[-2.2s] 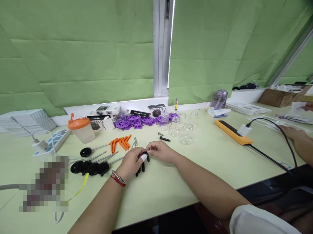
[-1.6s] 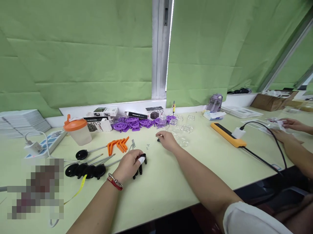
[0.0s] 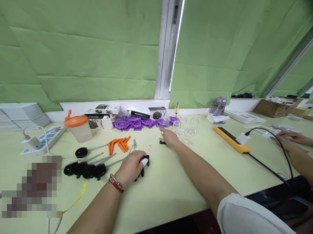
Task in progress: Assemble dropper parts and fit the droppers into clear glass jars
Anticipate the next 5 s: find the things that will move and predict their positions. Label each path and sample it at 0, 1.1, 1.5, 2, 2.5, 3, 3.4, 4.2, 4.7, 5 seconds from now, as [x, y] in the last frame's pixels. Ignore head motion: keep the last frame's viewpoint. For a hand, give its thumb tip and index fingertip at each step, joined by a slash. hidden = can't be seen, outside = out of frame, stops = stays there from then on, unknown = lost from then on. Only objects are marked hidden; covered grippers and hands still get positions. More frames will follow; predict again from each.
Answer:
bunch of black plastic nozzle parts: [142, 169] [143, 169] [143, 169] [143, 169] [142, 169] [142, 165] [144, 166] [144, 164] [144, 168] [149, 164]
single black plastic nozzle part: [163, 142] [163, 142] [163, 142] [163, 142] [163, 142] [163, 142] [163, 142] [163, 143] [152, 161] [153, 166]
left hand: [145, 160]/[147, 161] [146, 161]/[147, 162] [146, 160]/[147, 162] [146, 160]/[146, 162] [142, 159]/[145, 155] [149, 171]/[148, 156] [149, 170]/[147, 155] [145, 167]/[146, 156] [147, 158]/[151, 157] [151, 162]/[152, 165]
right hand: [164, 135]/[161, 131] [151, 153]/[148, 150] [150, 157]/[147, 156] [150, 158]/[148, 160] [149, 156]/[149, 155] [145, 162]/[145, 160] [145, 162]/[145, 160] [165, 147]/[162, 145] [151, 163]/[149, 160] [157, 143]/[155, 142]

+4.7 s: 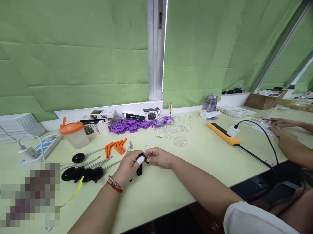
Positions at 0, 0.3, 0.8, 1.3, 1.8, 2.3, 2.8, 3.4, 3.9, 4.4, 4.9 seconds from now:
bunch of black plastic nozzle parts: [140, 167] [144, 163] [144, 162] [143, 162] [143, 162] [143, 163] [144, 163] [144, 165] stops
left hand: [142, 158]/[146, 156] [146, 161]/[147, 164] [145, 163]/[147, 166] [146, 162]/[146, 164] [146, 162]/[146, 164] stops
right hand: [146, 162]/[145, 160] [152, 143]/[151, 143] [150, 139]/[148, 141] [152, 140]/[150, 141] [157, 139]/[155, 139] [155, 143]/[156, 143] [156, 143]/[157, 144] [147, 161]/[146, 158] stops

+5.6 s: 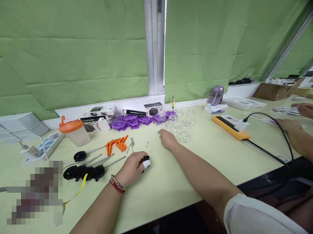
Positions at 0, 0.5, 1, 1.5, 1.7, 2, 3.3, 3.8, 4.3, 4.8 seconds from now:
small metal spring: [160, 137] [160, 139] [148, 147] [148, 152] [148, 153] [148, 156] hidden hidden hidden hidden
left hand: [148, 161]/[148, 163] [149, 161]/[148, 163] [149, 161]/[149, 163] [149, 161]/[146, 165] [149, 161]/[147, 165] [149, 161]/[147, 165] [146, 161]/[146, 163] [148, 173]/[148, 153] [151, 168]/[152, 151] [152, 167]/[153, 151]
right hand: [161, 137]/[157, 135] [162, 141]/[158, 137] [149, 147]/[146, 142] [149, 156]/[146, 150] [149, 158]/[146, 153] [150, 160]/[146, 156] [149, 158]/[148, 155] [149, 157]/[149, 156] [150, 156]/[149, 155] [152, 156]/[149, 153]

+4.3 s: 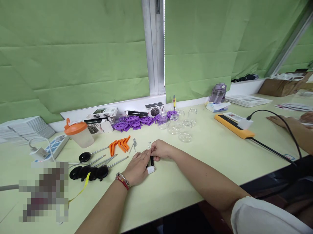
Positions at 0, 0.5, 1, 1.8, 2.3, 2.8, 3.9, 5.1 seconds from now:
bunch of black plastic nozzle parts: [151, 162] [150, 162] [150, 161] [141, 165] [140, 167] [157, 153] [160, 140] [160, 142]
left hand: [153, 167]/[153, 151] [154, 166]/[154, 151] [154, 166]/[154, 152] [127, 147]/[130, 140] [128, 147]/[133, 142] [130, 147]/[135, 145] [139, 156]/[139, 154] [99, 169]/[104, 167]
right hand: [152, 156]/[151, 154] [154, 156]/[151, 153] [157, 146]/[154, 147] [136, 183]/[134, 162] [135, 184]/[133, 164] [155, 165]/[152, 151] [157, 148]/[156, 138] unknown

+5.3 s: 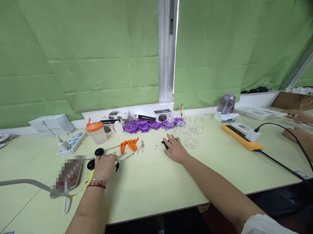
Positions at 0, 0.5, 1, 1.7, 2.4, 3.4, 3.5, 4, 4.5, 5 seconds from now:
black round cap with tube: [116, 166] [117, 176] [120, 169] [124, 168] [123, 164] [137, 148] [137, 150] [137, 151] [139, 154] [141, 155]
orange plastic lever: [134, 142] [134, 142] [134, 142] [134, 142] [133, 141] [162, 149] [163, 148] [163, 148] [166, 150] [164, 151]
left hand: [111, 163]/[117, 163] [118, 169]/[122, 166] [123, 166]/[127, 162] [126, 169]/[128, 167] [124, 164]/[129, 161] [141, 145]/[142, 142] [144, 150]/[141, 144] [145, 154]/[141, 149] [147, 157]/[143, 154] [150, 158]/[145, 155]

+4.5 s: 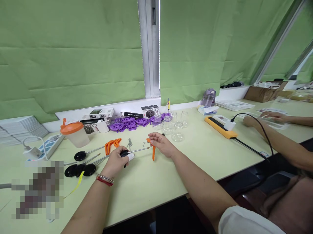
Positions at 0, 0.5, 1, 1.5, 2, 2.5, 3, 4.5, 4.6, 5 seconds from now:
black round cap with tube: [124, 154] [127, 155] [129, 155] [133, 156] [136, 159] [136, 159] [132, 157] [110, 148] stops
orange plastic lever: [153, 146] [151, 148] [149, 150] [146, 151] [137, 155] [136, 156] [137, 151] [115, 142] stops
left hand: [133, 156]/[129, 154] [136, 157]/[132, 155] [139, 157]/[133, 155] [143, 160]/[139, 154] [146, 161]/[141, 155] [135, 150]/[141, 155] [130, 147]/[138, 152] [106, 142]/[113, 142] stops
right hand: [150, 142]/[149, 137] [149, 143]/[147, 139] [146, 151]/[145, 143] [143, 152]/[141, 150] [140, 154]/[134, 155] [139, 156]/[133, 157] [141, 152]/[139, 140] [128, 153]/[126, 154] [126, 155]/[126, 156] [123, 161]/[123, 162]

